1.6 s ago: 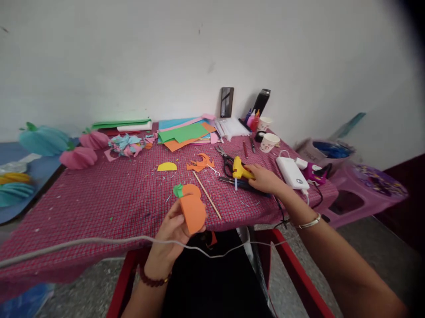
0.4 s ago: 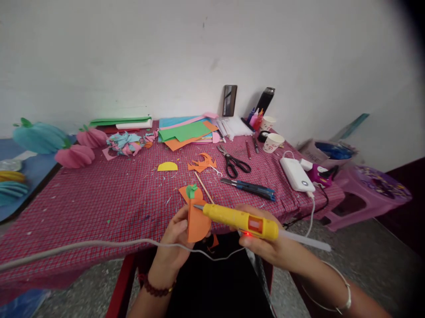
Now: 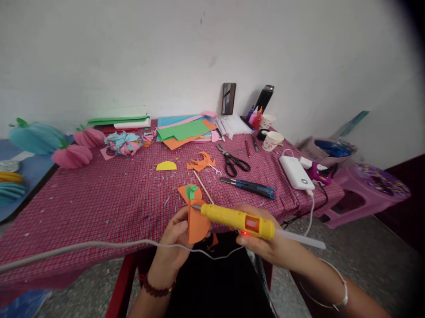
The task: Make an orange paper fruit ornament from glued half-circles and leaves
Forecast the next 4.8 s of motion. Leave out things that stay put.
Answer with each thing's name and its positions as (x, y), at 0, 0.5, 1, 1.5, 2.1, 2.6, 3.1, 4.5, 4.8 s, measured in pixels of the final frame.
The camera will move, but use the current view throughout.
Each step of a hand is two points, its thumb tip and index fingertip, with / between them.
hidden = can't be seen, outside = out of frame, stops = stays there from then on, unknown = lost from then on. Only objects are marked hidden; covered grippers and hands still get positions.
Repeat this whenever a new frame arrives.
orange paper fruit ornament with green leaves: (197, 220) (197, 221) (193, 219) (189, 218) (185, 214) (184, 210) (189, 210) (190, 213) (194, 214)
yellow hot glue gun: (239, 222) (239, 222) (243, 222) (244, 223) (244, 231) (243, 238) (237, 241) (238, 234) (237, 231)
left hand: (192, 221)/(198, 208) (190, 222)/(198, 209) (187, 223)/(193, 210) (181, 220)/(188, 207) (178, 218)/(185, 206) (178, 217)/(185, 203) (186, 215)/(186, 198) (185, 218)/(189, 207) (189, 219)/(192, 206)
right hand: (234, 238)/(234, 233) (234, 237)/(236, 233) (237, 237)/(241, 235) (238, 239)/(240, 235) (238, 248)/(240, 241) (238, 256)/(241, 247) (233, 260)/(235, 248) (233, 250)/(239, 244) (231, 245)/(235, 240)

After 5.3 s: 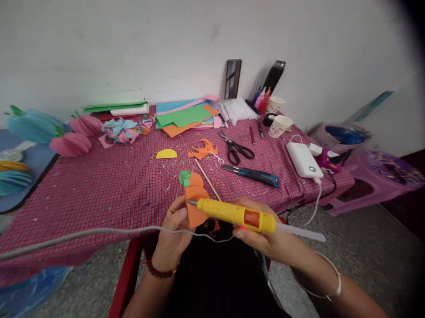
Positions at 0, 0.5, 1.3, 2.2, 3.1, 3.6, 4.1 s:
orange paper fruit ornament with green leaves: (195, 202) (189, 198) (145, 192) (159, 193) (185, 201) stops
yellow hot glue gun: (238, 216) (234, 227) (253, 159) stops
orange paper half-circle: (195, 180) (195, 180) (195, 180) (195, 180) (196, 206) stops
left hand: (189, 208)/(193, 195) (182, 203)/(186, 192) (136, 197)/(148, 186) (150, 197)/(158, 187) (184, 205)/(185, 192) stops
right hand: (231, 230)/(237, 228) (231, 245)/(236, 234) (219, 169)/(220, 170) (199, 175)/(209, 179) (205, 198)/(206, 198) stops

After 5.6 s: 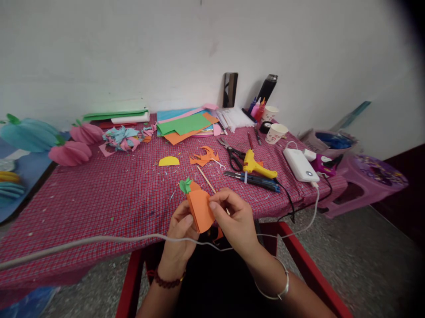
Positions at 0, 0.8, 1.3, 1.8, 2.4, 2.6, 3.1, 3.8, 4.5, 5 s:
orange paper fruit ornament with green leaves: (198, 209) (192, 202) (191, 203) (178, 201) (154, 201) (180, 201) (191, 207) (195, 214) (187, 213) (183, 212)
yellow hot glue gun: (254, 165) (254, 165) (254, 165) (254, 165) (251, 163) (252, 163) (271, 181) (244, 217) (250, 217) (249, 219)
orange paper half-circle: (203, 210) (194, 204) (192, 205) (180, 203) (156, 203) (182, 202) (193, 208) (198, 216) (189, 216) (185, 215)
left hand: (193, 214)/(194, 200) (188, 209)/(198, 200) (185, 210)/(190, 201) (171, 207)/(176, 198) (148, 209)/(158, 192) (171, 205)/(179, 194) (184, 215)/(188, 201) (189, 220)/(191, 202) (181, 220)/(183, 202) (175, 219)/(179, 203)
right hand: (212, 203)/(209, 204) (230, 191)/(219, 194) (216, 222)/(201, 206) (214, 199)/(203, 193) (263, 173)/(259, 160) (258, 171)/(255, 164) (274, 195)/(255, 192) (254, 243)/(239, 237) (261, 244)/(248, 239) (259, 244)/(246, 240)

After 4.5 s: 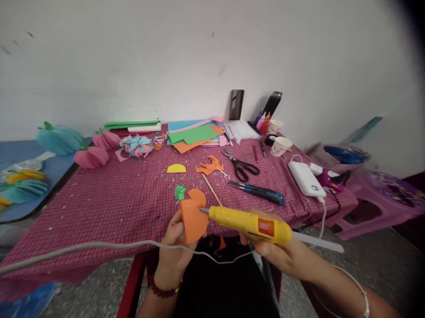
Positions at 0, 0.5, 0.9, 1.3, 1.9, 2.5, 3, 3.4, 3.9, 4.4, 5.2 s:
orange paper fruit ornament with green leaves: (192, 218) (188, 217) (186, 213) (186, 213) (191, 214) (197, 220) (159, 204) (154, 204) (159, 207) (185, 216) (197, 216)
yellow hot glue gun: (250, 225) (250, 227) (250, 239) (247, 244) (242, 242) (246, 232) (253, 171) (254, 174) (255, 179) stops
orange paper half-circle: (194, 221) (190, 220) (188, 216) (188, 215) (193, 215) (199, 223) (161, 206) (156, 205) (161, 209) (188, 218) hidden
orange paper half-circle: (198, 196) (198, 196) (198, 196) (198, 196) (198, 196) (198, 196) (198, 196) (198, 196) (192, 199) (202, 215) (204, 218)
left hand: (186, 224)/(189, 207) (181, 222)/(185, 208) (178, 220)/(183, 207) (179, 218)/(185, 208) (185, 221)/(188, 210) (190, 226)/(194, 215) (154, 212)/(163, 199) (147, 212)/(157, 199) (149, 214)/(158, 201) (180, 220)/(181, 207) (192, 218)/(191, 208)
right hand: (259, 250)/(248, 248) (257, 250)/(247, 248) (256, 268)/(245, 255) (253, 274)/(244, 257) (246, 273)/(239, 258) (252, 262)/(245, 253) (254, 180)/(254, 173) (234, 181)/(234, 180) (199, 195)/(200, 193) (210, 202)/(215, 200) (210, 207)/(213, 207)

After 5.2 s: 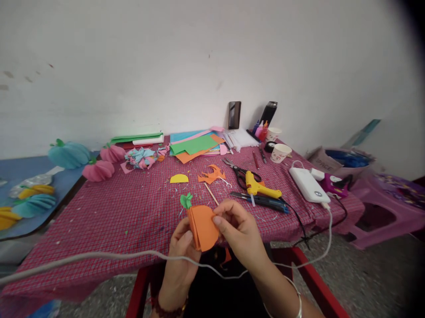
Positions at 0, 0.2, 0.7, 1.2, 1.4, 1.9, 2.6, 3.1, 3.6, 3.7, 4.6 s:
orange paper fruit ornament with green leaves: (200, 226) (199, 226) (200, 226) (201, 226) (201, 226) (202, 227) (206, 228) (207, 231) (208, 229) stops
left hand: (195, 229)/(194, 218) (194, 229)/(194, 218) (194, 230)/(195, 217) (194, 230)/(196, 217) (194, 231)/(196, 218) (196, 230)/(198, 218) (202, 233)/(202, 222) (203, 234)/(203, 223) (203, 232)/(202, 220) stops
right hand: (212, 216)/(215, 217) (211, 216)/(215, 217) (212, 217)/(215, 217) (213, 217)/(215, 218) (212, 218)/(215, 218) (216, 216)/(210, 207) (211, 219)/(201, 209) (211, 219)/(202, 214) (212, 217)/(203, 212) (212, 217)/(202, 213) (213, 219)/(206, 204)

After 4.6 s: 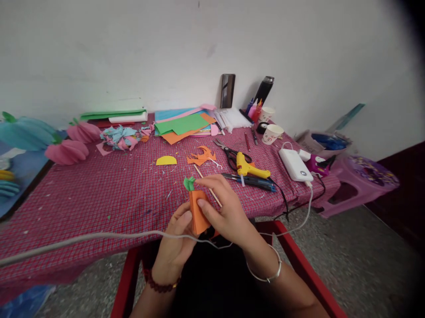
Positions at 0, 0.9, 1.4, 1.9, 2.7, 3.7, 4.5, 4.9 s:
orange paper fruit ornament with green leaves: (199, 210) (197, 210) (196, 206) (191, 204) (197, 204) (213, 217) (219, 220) (213, 221)
left hand: (192, 211)/(192, 202) (201, 225)/(198, 197) (204, 220)/(197, 196) (202, 218)/(184, 194) (198, 213)/(197, 201) (198, 220)/(204, 216) (202, 228)/(207, 227) (197, 227)/(201, 230)
right hand: (202, 200)/(194, 185) (214, 213)/(199, 186) (207, 204)/(199, 185) (196, 224)/(196, 190) (206, 211)/(204, 196) (210, 233)/(209, 211) (211, 225)/(213, 225) (211, 224)/(208, 222)

